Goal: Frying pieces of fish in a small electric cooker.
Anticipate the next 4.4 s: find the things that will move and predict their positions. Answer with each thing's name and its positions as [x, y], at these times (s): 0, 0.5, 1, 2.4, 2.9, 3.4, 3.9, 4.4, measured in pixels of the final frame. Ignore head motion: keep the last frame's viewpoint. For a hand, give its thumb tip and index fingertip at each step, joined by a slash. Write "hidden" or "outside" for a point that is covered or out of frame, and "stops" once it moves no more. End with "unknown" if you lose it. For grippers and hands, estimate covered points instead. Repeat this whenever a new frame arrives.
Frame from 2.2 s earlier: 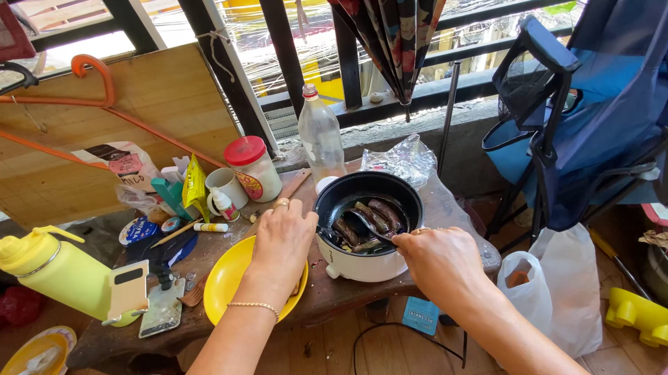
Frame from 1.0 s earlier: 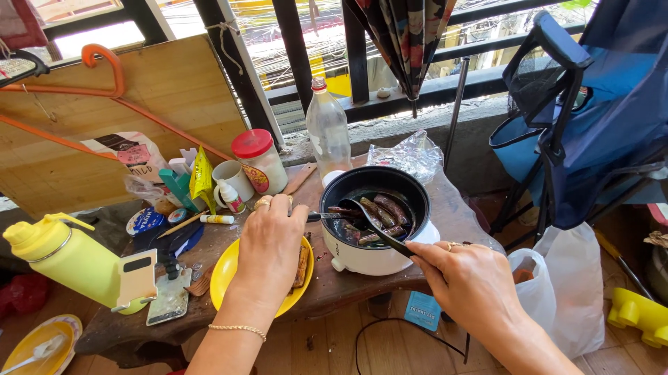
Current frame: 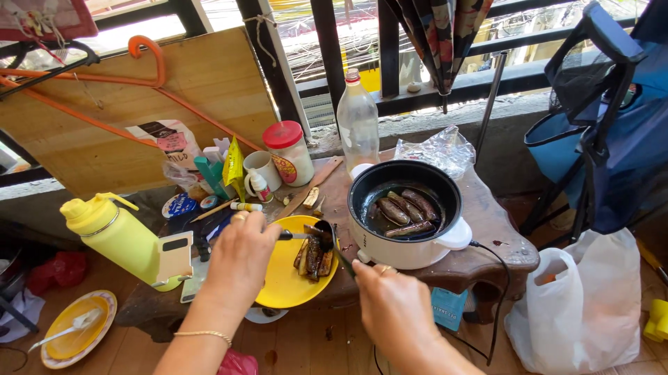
black plastic cooking spoon: [339, 254] [349, 274] [374, 239] [422, 233] [421, 226] [425, 231] [433, 220] [348, 225]
black-handled knife: [290, 235] [272, 235] [246, 254] [318, 230] [317, 242] [337, 228] [365, 206] [278, 219]
slender fried piece of fish: [394, 211] [394, 211] [394, 211] [394, 211] [395, 215] [390, 218] [408, 197] [319, 211]
left hand: [263, 242]/[268, 237] [248, 256]/[248, 241] [255, 284]/[243, 289] [288, 250]/[304, 224] [294, 266]/[301, 237] [312, 242]/[326, 223] [342, 224]/[354, 205] [266, 224]/[268, 219]
right hand: [362, 282]/[358, 265] [384, 319]/[364, 280] [403, 278]/[400, 251] [455, 244]/[452, 234] [466, 241]/[462, 234] [460, 247]/[461, 238] [472, 254]/[467, 237] [382, 250]/[374, 235]

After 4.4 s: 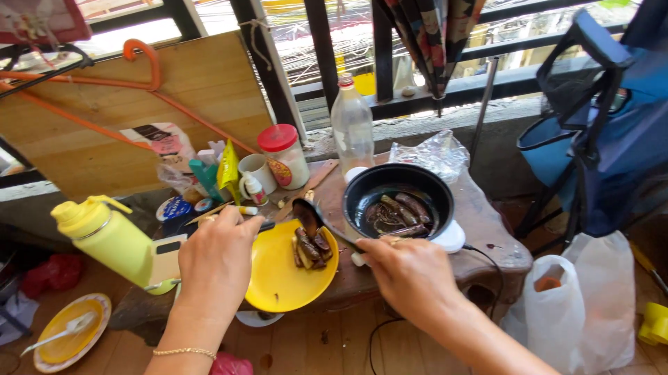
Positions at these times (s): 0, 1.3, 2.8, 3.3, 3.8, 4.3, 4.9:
black plastic cooking spoon: [336, 232] [295, 245] [410, 238] [402, 242] [404, 237] [410, 236] [389, 225]
black-handled knife: [266, 226] [252, 247] [347, 221] [338, 219] [344, 210] [351, 206] [320, 193]
slender fried piece of fish: [306, 219] [290, 252] stops
browned fried piece of fish: [399, 209] [399, 209] [369, 220] [360, 213] [361, 199] [367, 198] [351, 193]
left hand: [254, 232]/[256, 226] [239, 251]/[243, 249] [333, 225]/[332, 225] [321, 225]/[323, 219] [327, 217]/[330, 208] [333, 216]/[341, 203] [307, 197]/[304, 194]
right hand: [370, 257]/[362, 242] [326, 270]/[317, 255] [432, 253]/[429, 244] [432, 271]/[426, 255] [447, 279]/[433, 256] [458, 283]/[442, 256] [417, 255]/[414, 239]

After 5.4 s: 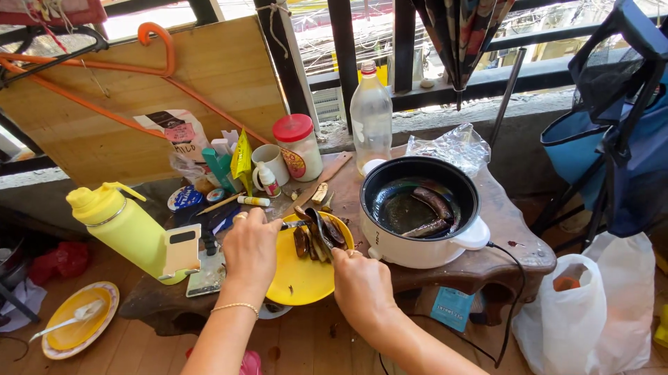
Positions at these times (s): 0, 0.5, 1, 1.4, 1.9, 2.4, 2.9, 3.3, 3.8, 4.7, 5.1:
black plastic cooking spoon: [327, 244] [328, 249] [348, 226] [470, 214] [460, 213] [466, 215] [472, 222] [467, 218] [466, 220] [448, 232] [445, 240]
black-handled knife: [286, 225] [285, 230] [281, 219] [374, 207] [381, 208] [385, 211] [390, 213] [393, 204] [382, 211] [358, 200] [360, 205]
browned fried piece of fish: [305, 218] [303, 234] stops
pair of fried fish pieces: [430, 213] [430, 213] [430, 213] [430, 213] [410, 213] [415, 213] [415, 211] [413, 209] [400, 210] [387, 215] [381, 212]
left hand: [278, 227]/[274, 228] [274, 232]/[273, 233] [268, 229]/[267, 226] [352, 212]/[358, 205] [370, 209]/[371, 211] [372, 211]/[375, 212] [375, 219]/[382, 218] [381, 207]/[384, 205] [374, 209]/[373, 210] [347, 210]/[346, 196] [348, 204]/[347, 203]
right hand: [340, 264]/[338, 256] [354, 293]/[343, 264] [381, 274]/[371, 249] [488, 235]/[491, 230] [482, 234]/[477, 226] [498, 237]/[490, 225] [505, 240]/[495, 229] [497, 227]/[494, 219] [492, 234]/[488, 223] [481, 242]/[477, 234] [474, 252]/[468, 240]

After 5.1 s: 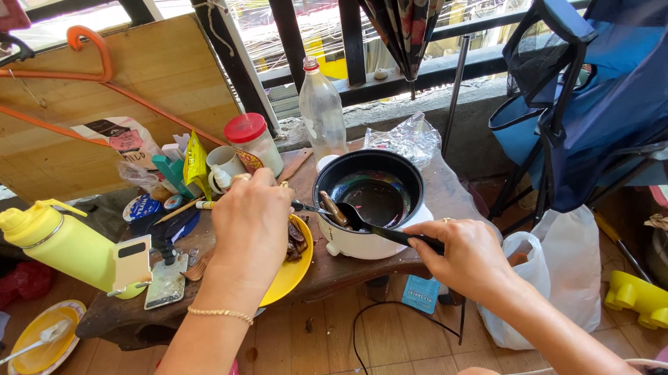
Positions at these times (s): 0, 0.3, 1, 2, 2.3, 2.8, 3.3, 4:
black plastic cooking spoon: [385, 232] [389, 231] [383, 238] [400, 228] [366, 221] [268, 255] [269, 243] [277, 283]
black-handled knife: [297, 205] [319, 204] hidden hidden hidden hidden hidden [224, 276]
pair of fried fish pieces: [333, 208] [335, 208] [345, 212] [365, 195] [332, 183] [260, 235] [245, 236] [251, 236]
left hand: [284, 205]/[284, 205] [296, 188]/[300, 187] [316, 188]/[319, 186] [342, 171]/[347, 167] [297, 152]/[302, 148] [235, 198]/[235, 198] [212, 211]/[216, 210] [223, 296]/[213, 278]
right hand: [412, 242]/[407, 231] [421, 246]/[416, 231] [420, 265]/[414, 250] [454, 279]/[427, 246] [419, 265]/[389, 235] [301, 287]/[282, 264] [295, 270]/[285, 251] [308, 295]/[314, 296]

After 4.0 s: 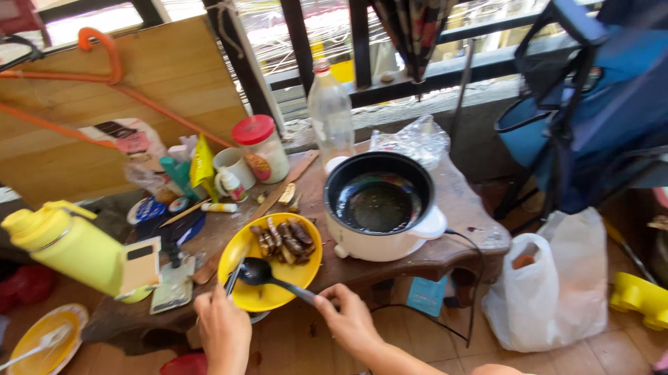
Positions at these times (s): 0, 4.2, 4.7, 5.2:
black plastic cooking spoon: [288, 286] hidden [292, 299] [292, 299]
black-handled knife: [233, 279] [244, 265] stops
clear plastic packet of dried fish: hidden [411, 143] [418, 130] [483, 120]
right hand: [319, 298]/[325, 300] [462, 133]/[448, 143] [454, 107]/[436, 118] [618, 45]/[531, 60]

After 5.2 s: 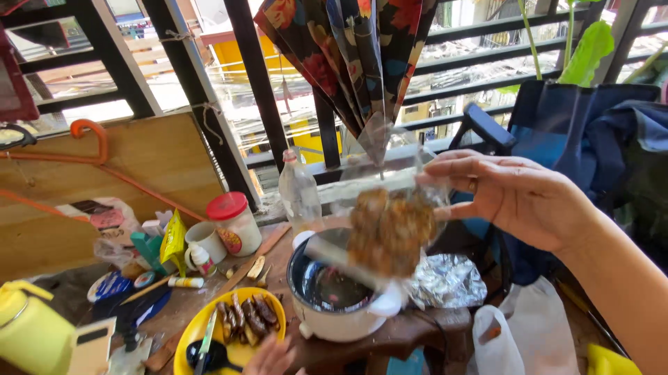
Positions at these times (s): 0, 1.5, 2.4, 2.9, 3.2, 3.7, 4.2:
black-handled knife: [206, 342] [206, 342] [217, 339] [223, 350] [288, 334] outside outside
clear plastic packet of dried fish: [384, 221] outside hidden hidden outside outside outside
right hand: [489, 160]/[435, 162] outside outside outside outside outside outside

